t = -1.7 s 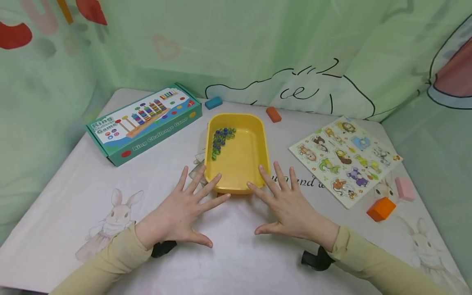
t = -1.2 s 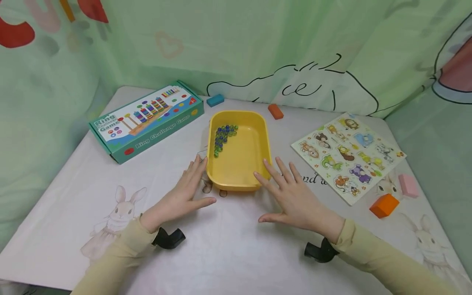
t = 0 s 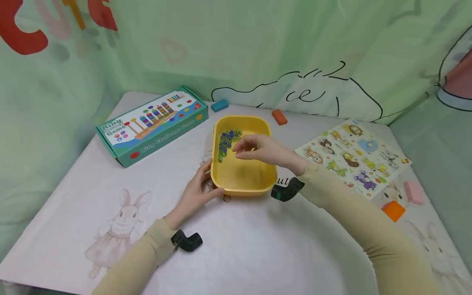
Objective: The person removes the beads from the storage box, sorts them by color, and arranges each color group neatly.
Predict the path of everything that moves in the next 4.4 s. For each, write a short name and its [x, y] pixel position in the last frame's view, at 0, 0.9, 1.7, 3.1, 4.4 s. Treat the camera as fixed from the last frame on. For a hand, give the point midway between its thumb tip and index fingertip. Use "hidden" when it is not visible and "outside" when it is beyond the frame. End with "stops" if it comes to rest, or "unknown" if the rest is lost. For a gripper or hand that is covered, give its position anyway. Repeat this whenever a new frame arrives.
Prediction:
green glass bead: [221, 160] [221, 160] [221, 162] [219, 213] [219, 213]
right hand: [246, 155] [231, 160] [232, 160] [229, 214] [229, 216]

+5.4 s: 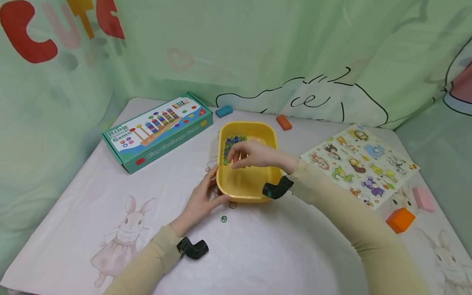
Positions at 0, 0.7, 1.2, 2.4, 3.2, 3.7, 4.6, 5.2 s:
green glass bead: [226, 163] [226, 163] [227, 162] [235, 179] [229, 220] stops
right hand: [242, 166] [240, 160] [241, 163] [247, 180] [239, 222] [242, 221] [241, 222] [245, 178]

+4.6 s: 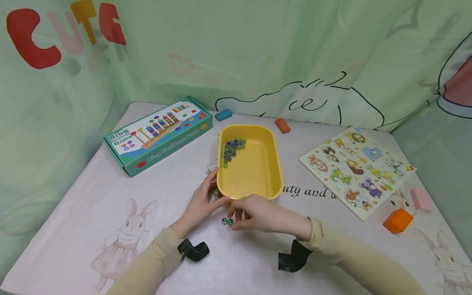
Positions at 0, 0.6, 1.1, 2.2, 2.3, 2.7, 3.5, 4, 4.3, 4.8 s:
green glass bead: [226, 166] [226, 166] [226, 166] [236, 173] [237, 174] [244, 179] [243, 217] [238, 224] stops
right hand: [242, 223] [245, 180] [241, 164] [246, 172] [247, 173] [255, 180] [254, 218] [249, 224] stops

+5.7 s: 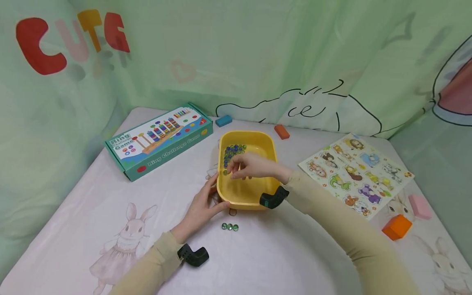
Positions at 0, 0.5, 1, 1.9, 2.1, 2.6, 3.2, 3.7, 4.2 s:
green glass bead: [225, 172] [225, 172] [226, 174] [232, 190] [235, 201] [241, 226] stops
right hand: [241, 177] [238, 170] [236, 175] [244, 191] [248, 200] [253, 226] stops

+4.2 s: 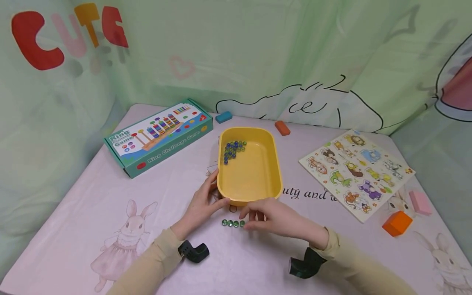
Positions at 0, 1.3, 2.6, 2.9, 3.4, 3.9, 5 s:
blue glass bead: [226, 161] [226, 162] [236, 171] [240, 180] [256, 198] [253, 225] [224, 238]
right hand: [253, 223] [238, 163] [247, 173] [252, 182] [266, 201] [263, 226] [235, 238]

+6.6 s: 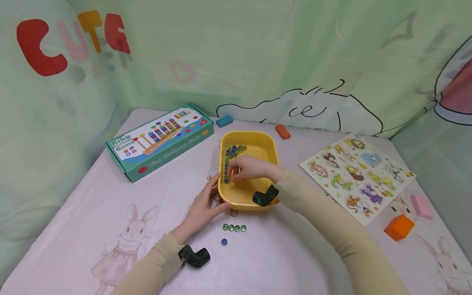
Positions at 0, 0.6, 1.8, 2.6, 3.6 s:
blue glass bead: [226, 181] [226, 184] [234, 187] [245, 217] [233, 245]
right hand: [240, 179] [236, 182] [247, 184] [255, 216] [243, 243]

